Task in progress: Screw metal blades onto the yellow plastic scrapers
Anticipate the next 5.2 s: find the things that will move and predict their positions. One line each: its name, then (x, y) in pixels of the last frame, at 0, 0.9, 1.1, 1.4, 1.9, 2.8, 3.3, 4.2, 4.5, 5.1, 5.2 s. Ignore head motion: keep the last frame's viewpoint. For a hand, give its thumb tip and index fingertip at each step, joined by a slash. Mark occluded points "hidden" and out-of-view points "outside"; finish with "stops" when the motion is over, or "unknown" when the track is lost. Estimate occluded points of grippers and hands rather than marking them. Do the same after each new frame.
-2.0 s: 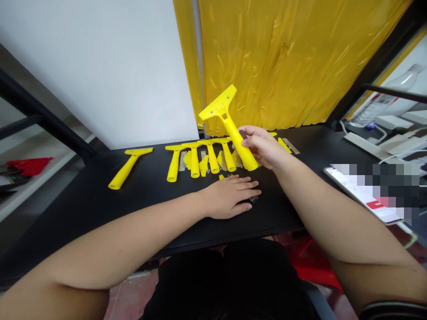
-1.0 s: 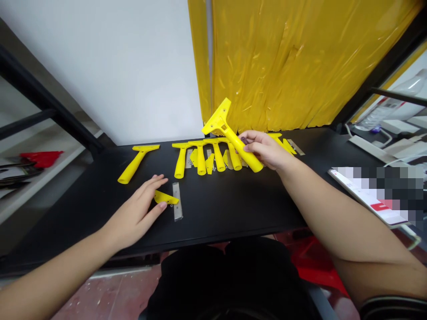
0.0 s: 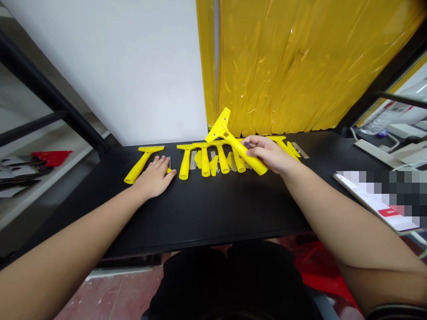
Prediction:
yellow plastic scraper: (237, 145) (238, 143) (239, 143) (238, 144) (238, 144) (238, 146) (234, 147) (174, 161) (161, 164) (166, 163) (167, 163)
small yellow clamp plate: (169, 171) (173, 156) (174, 157) (177, 159) stops
metal blade: (168, 162) (178, 157) (179, 158) (181, 159) hidden hidden hidden hidden hidden hidden hidden
small purple screwdriver: (248, 145) (250, 143) (250, 142) (251, 143) (251, 143) (251, 144) (246, 145) (238, 160) stops
left hand: (176, 170)/(168, 159) (179, 161)/(169, 154) (177, 164)/(172, 157) (178, 167)/(174, 161) (167, 174)/(167, 165) (172, 171)/(171, 166) (169, 154)/(168, 154) unknown
right hand: (246, 155)/(242, 148) (249, 151)/(244, 145) (249, 151)/(244, 146) (249, 151)/(244, 146) (249, 151)/(245, 146) (248, 152)/(244, 147) (242, 154)/(240, 147) (231, 167)/(232, 163) stops

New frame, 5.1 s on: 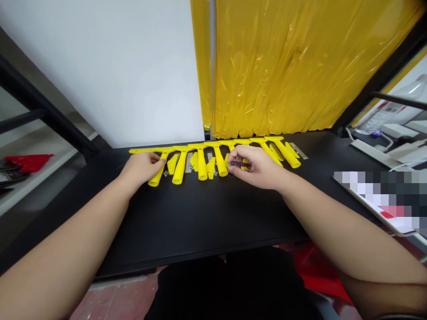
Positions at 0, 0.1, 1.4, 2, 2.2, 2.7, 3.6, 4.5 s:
yellow plastic scraper: (159, 166) (160, 166) (162, 165) (161, 165) (161, 165) (161, 166) (160, 165) (161, 153)
left hand: (167, 162)/(162, 163) (167, 161)/(162, 161) (179, 178)/(183, 158) (180, 185)/(183, 160) (180, 183)/(183, 161) (179, 184)/(183, 161) (178, 183)/(179, 157) (182, 183)/(185, 161)

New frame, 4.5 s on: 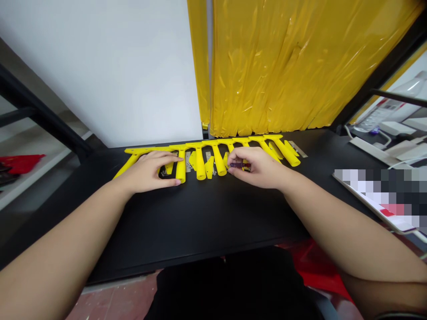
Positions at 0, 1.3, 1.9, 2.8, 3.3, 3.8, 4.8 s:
yellow plastic scraper: (157, 153) (157, 167) (159, 165) stops
yellow plastic scraper: (127, 164) (127, 164) (127, 164) (127, 164) (126, 168) (125, 133) (214, 199)
metal blade: hidden hidden hidden hidden hidden (134, 103) (238, 202)
left hand: (180, 183)/(183, 160) (158, 186)/(162, 156) (164, 177)/(166, 154) (179, 185)/(181, 160) (144, 162)/(129, 154) (124, 139)/(125, 132) (206, 203)/(220, 197)
right hand: (232, 171)/(234, 171) (233, 170)/(233, 170) (233, 170)/(234, 170) (232, 171)/(234, 171) (233, 171)/(234, 170) (235, 162)/(238, 162) (228, 161)/(231, 163)

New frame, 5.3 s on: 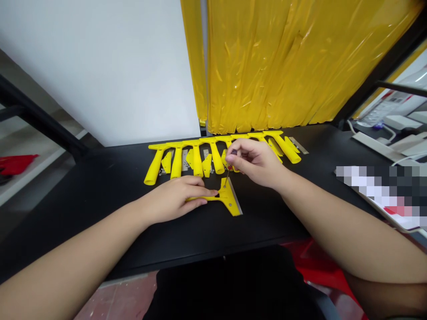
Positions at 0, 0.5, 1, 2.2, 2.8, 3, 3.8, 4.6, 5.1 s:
small purple screwdriver: (232, 159) (232, 160) (231, 160) (230, 157) (231, 161) (231, 161) (231, 161) (241, 160) (242, 168)
left hand: (205, 201)/(219, 194) (206, 200)/(218, 193) (209, 197)/(212, 200) (214, 198)/(216, 198) (214, 199)/(217, 198) (215, 199)/(218, 197) (215, 200)/(220, 195) (212, 200)/(218, 199) (209, 198)/(214, 198)
right hand: (223, 161)/(229, 161) (225, 160)/(230, 163) (222, 162)/(228, 164) (230, 150)/(230, 147) (232, 143)/(234, 152) (232, 142)/(237, 157) (232, 146)/(237, 152) (239, 134)/(234, 152) (241, 155)/(245, 165)

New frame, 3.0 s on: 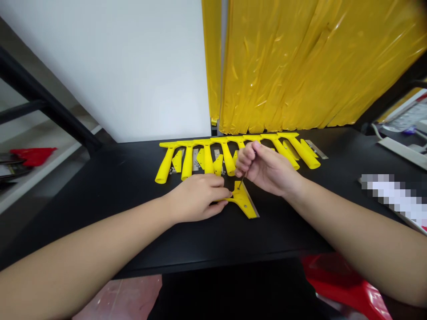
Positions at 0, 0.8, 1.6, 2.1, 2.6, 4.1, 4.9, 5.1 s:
small purple screwdriver: (248, 163) (249, 162) (260, 162) (262, 171) (255, 176) (253, 179) (256, 180) (260, 179)
right hand: (251, 142)/(254, 158) (251, 146)/(254, 154) (259, 134)/(252, 154) (264, 158)/(265, 168) (254, 173)/(258, 173) (255, 166)/(255, 180) (253, 159)/(261, 187) (257, 149)/(249, 176)

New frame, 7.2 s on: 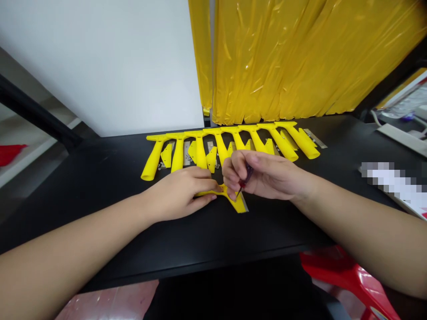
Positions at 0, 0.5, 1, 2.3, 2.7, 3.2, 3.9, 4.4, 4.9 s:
yellow plastic scraper: (215, 192) (215, 192) (213, 191) (214, 190) (215, 191) (218, 192) (219, 187) (218, 185) (207, 175)
small purple screwdriver: (246, 177) (245, 178) (246, 177) (257, 175) (276, 149) (245, 163) (244, 167) (245, 161) (248, 180)
metal blade: (245, 204) (245, 203) (246, 205) (245, 205) (240, 196) (241, 201) (241, 210) stops
left hand: (214, 196)/(220, 197) (214, 197)/(220, 196) (213, 196)/(217, 194) (214, 197)/(216, 191) (213, 197)/(218, 189) (215, 198)/(220, 190) (216, 193)/(221, 184) (213, 192)/(216, 184) (201, 186)/(201, 188)
right hand: (249, 154)/(250, 178) (251, 155)/(250, 182) (247, 163)/(246, 194) (253, 144)/(263, 191) (290, 108)/(271, 155) (230, 182)/(229, 167) (227, 177)/(228, 176) (235, 168)/(236, 170) (240, 192)/(241, 193)

